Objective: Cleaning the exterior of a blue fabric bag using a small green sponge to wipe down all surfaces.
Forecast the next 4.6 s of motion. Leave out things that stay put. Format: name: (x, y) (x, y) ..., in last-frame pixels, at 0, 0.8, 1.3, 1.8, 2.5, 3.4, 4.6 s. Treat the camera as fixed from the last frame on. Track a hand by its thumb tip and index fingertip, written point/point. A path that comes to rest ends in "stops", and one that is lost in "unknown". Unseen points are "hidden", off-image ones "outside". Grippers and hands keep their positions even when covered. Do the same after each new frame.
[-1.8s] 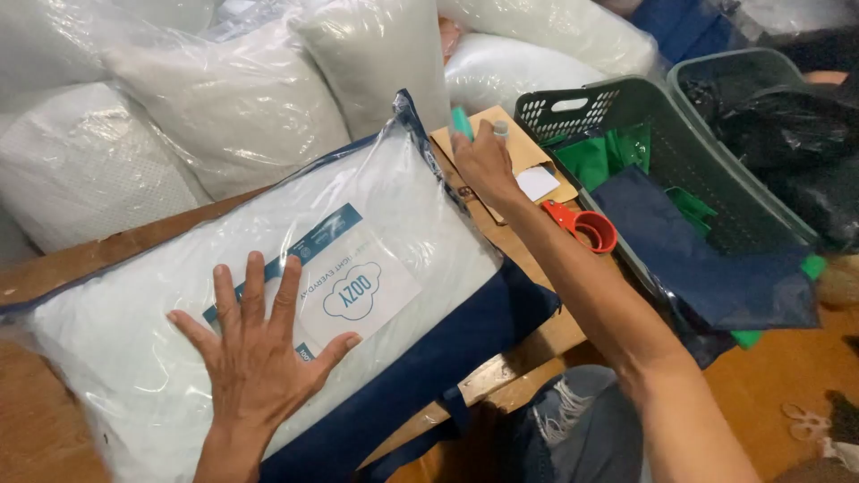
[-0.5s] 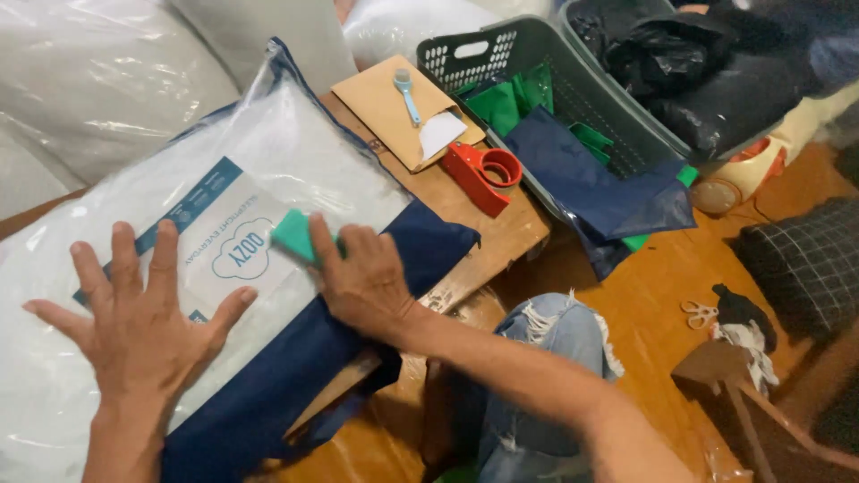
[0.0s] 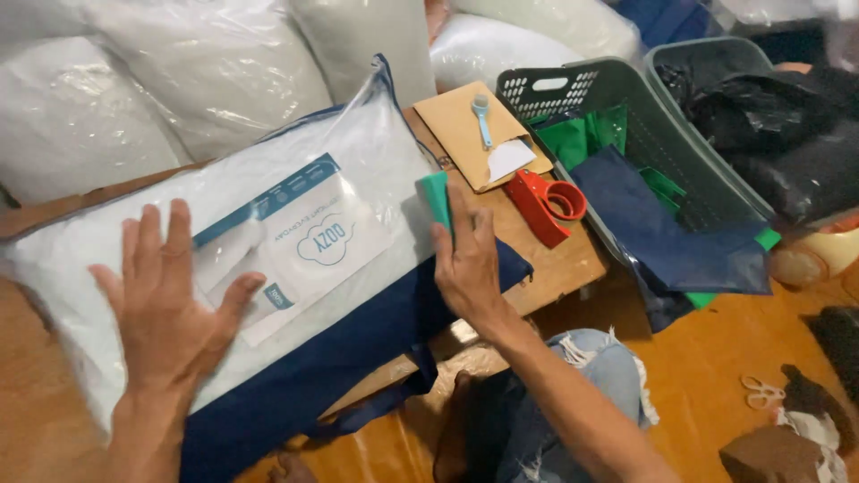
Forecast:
pillow in a blue and clear bag: (268, 268) (252, 253) (253, 264) (255, 267) (247, 273) (236, 271) (218, 257)
small green sponge: (436, 201) (264, 283) (237, 397) (154, 418) (145, 171) (103, 127) (220, 442)
left hand: (260, 276)/(184, 207) (100, 342)/(67, 359) (150, 381)/(135, 391) (220, 415)/(182, 386) (215, 382)/(173, 390) (222, 375)/(168, 379) (121, 373)/(146, 375)
right hand: (436, 225)/(449, 181) (281, 316)/(254, 271) (262, 412)/(230, 368) (181, 432)/(142, 397) (162, 190)/(151, 154) (95, 126)/(142, 127) (248, 445)/(209, 421)

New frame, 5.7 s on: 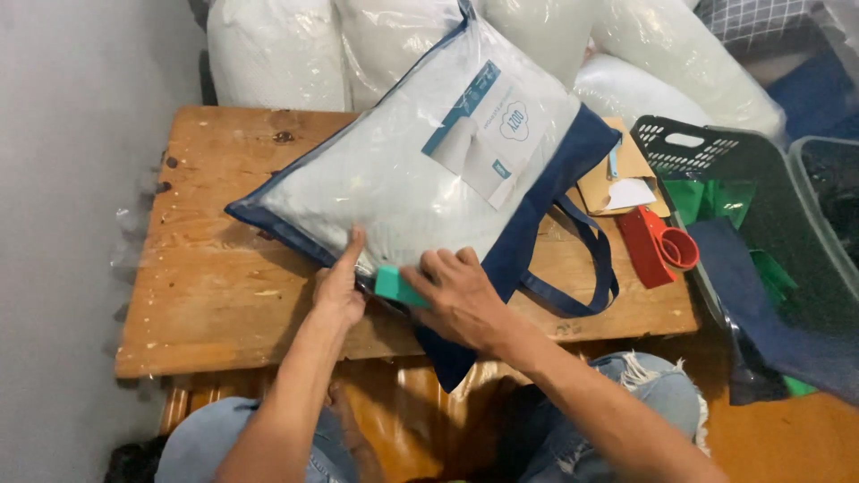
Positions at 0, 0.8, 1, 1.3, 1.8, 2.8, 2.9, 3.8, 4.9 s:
pillow in a blue and clear bag: (429, 174) (435, 172) (431, 169) (428, 168) (445, 173) (433, 168) (436, 166) (444, 182) (441, 189)
small green sponge: (399, 286) (389, 256) (383, 260) (398, 303) (415, 296) (425, 307) (443, 322) (488, 183) (454, 193)
left hand: (367, 218)/(345, 256) (360, 249)/(354, 253) (361, 248)/(353, 253) (357, 243)/(354, 257) (382, 258)/(390, 277) (389, 269)/(398, 288) (386, 270)/(390, 302) (419, 286)/(436, 305) (434, 314)/(437, 314)
right hand: (411, 297)/(401, 270) (396, 276)/(391, 237) (394, 280)/(383, 241) (417, 303)/(401, 286) (423, 313)/(422, 281) (429, 323)/(433, 289) (452, 342)/(451, 299) (486, 206)/(504, 166) (451, 217)/(469, 175)

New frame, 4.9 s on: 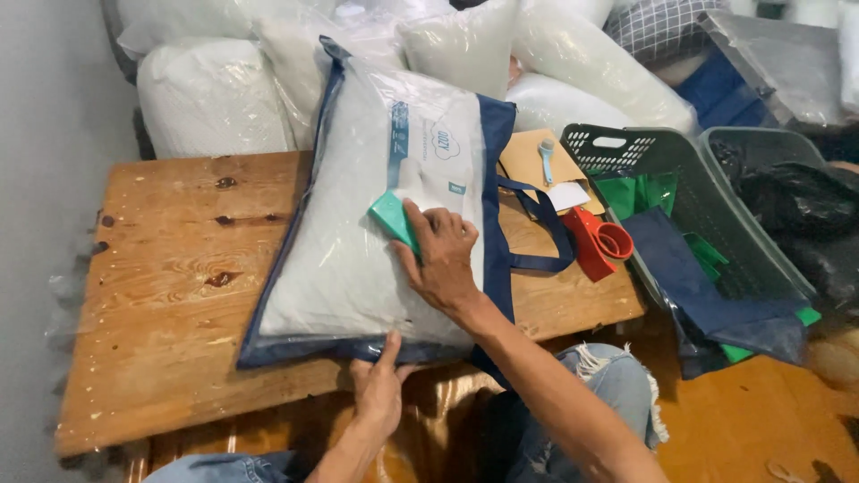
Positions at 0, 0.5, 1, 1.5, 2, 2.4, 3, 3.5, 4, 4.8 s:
pillow in a blue and clear bag: (389, 215) (384, 223) (378, 191) (382, 188) (377, 186) (374, 186) (372, 189) (383, 191) (386, 189) (400, 204)
small green sponge: (395, 219) (385, 212) (391, 209) (389, 338) (417, 304) (446, 316) (529, 312) (468, 310) (467, 318) (402, 258)
left hand: (392, 337)/(396, 337) (406, 311)/(417, 328) (382, 267)/(371, 272) (396, 262)/(373, 201) (398, 265)/(383, 209) (397, 258)/(382, 206) (419, 343)/(410, 340) (435, 312)/(440, 319) (431, 317)/(427, 327) (437, 352)/(444, 355)
right hand: (394, 241)/(406, 200) (385, 232)/(394, 192) (390, 227)/(391, 189) (408, 348)/(392, 322) (429, 305)/(422, 292) (450, 337)/(446, 305) (530, 317)/(535, 302) (451, 329)/(477, 301) (456, 335)/(475, 307) (406, 274)/(411, 241)

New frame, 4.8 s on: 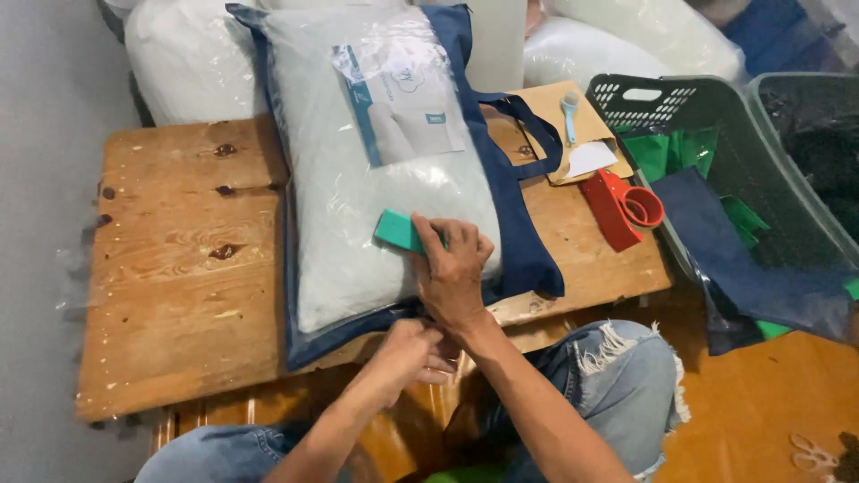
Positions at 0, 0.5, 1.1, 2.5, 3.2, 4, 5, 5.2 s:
pillow in a blue and clear bag: (400, 172) (388, 172) (388, 172) (385, 176) (381, 176) (379, 170) (372, 181) (372, 174)
small green sponge: (401, 232) (387, 294) (353, 276) (311, 308) (325, 298) (368, 347) (282, 241) (290, 251)
left hand: (443, 328)/(450, 330) (369, 231)/(373, 207) (370, 235)/(373, 207) (365, 237)/(366, 208) (363, 236)/(362, 208) (356, 227)/(341, 193) (291, 233)/(257, 214) (308, 253)/(264, 234)
right hand: (407, 249)/(409, 214) (398, 309)/(391, 279) (353, 298)/(357, 261) (315, 334)/(319, 296) (341, 312)/(330, 284) (383, 365)/(368, 335) (364, 222)/(376, 173) (377, 217)/(394, 165)

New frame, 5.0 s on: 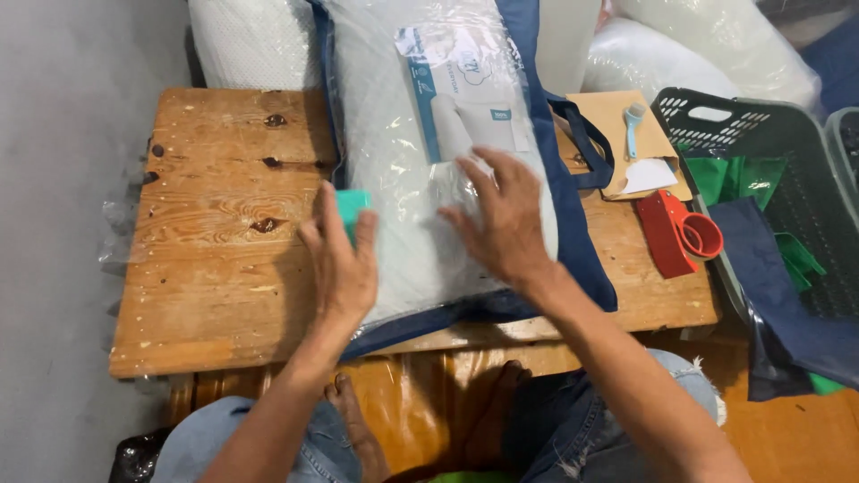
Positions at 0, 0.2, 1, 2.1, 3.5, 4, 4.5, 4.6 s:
pillow in a blue and clear bag: (443, 164) (443, 157) (460, 152) (457, 151) (362, 194) (392, 168) stops
small green sponge: (353, 212) (352, 222) (347, 164) (485, 184) (461, 106) (590, 175) (542, 219) (564, 201)
left hand: (366, 206)/(330, 183) (369, 228)/(329, 203) (351, 170)/(335, 152) (406, 226)/(362, 234) (423, 237)/(337, 144) (379, 214)/(353, 137) (490, 269)/(455, 172) (486, 267)/(456, 172)
right hand: (437, 204)/(458, 157) (450, 201)/(473, 151) (467, 194)/(489, 144) (491, 206)/(501, 166) (474, 129)/(460, 99) (587, 187)/(596, 165) (542, 247)/(559, 204) (557, 225)/(591, 185)

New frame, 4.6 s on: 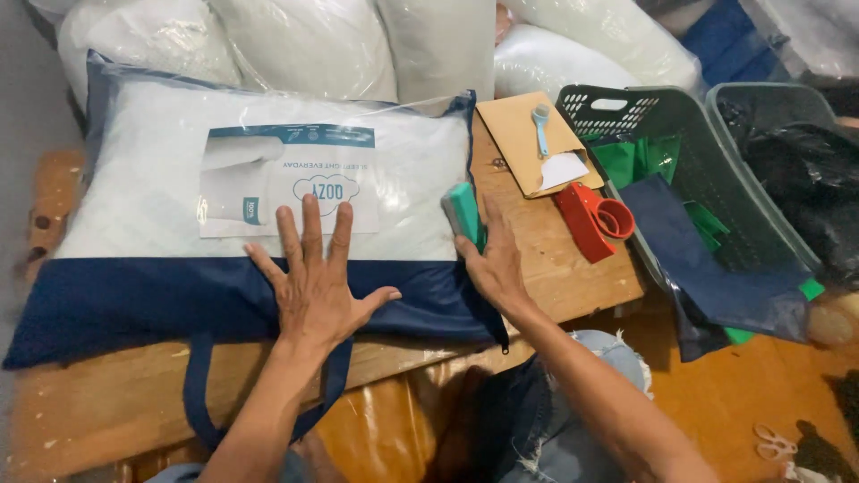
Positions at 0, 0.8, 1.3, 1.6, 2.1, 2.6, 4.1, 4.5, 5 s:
pillow in a blue and clear bag: (275, 221) (276, 207) (291, 207) (289, 206) (294, 204) (294, 201) (275, 196) (275, 189) (289, 200)
small green sponge: (464, 216) (492, 216) (484, 188) (479, 197) (476, 157) (476, 157) (445, 289) (518, 225) (469, 258)
left hand: (399, 296)/(345, 208) (423, 289)/(357, 202) (426, 292)/(373, 204) (429, 292)/(377, 204) (432, 293)/(384, 205) (432, 295)/(385, 207) (409, 255)/(368, 198) (378, 264)/(359, 196) (336, 271)/(329, 238)
right hand: (461, 241)/(487, 197) (470, 233)/(514, 195) (472, 206)/(495, 167) (476, 206)/(489, 182) (470, 170)/(482, 145) (480, 170)/(481, 151) (440, 314)/(463, 292) (504, 239)/(526, 222) (471, 284)/(476, 252)

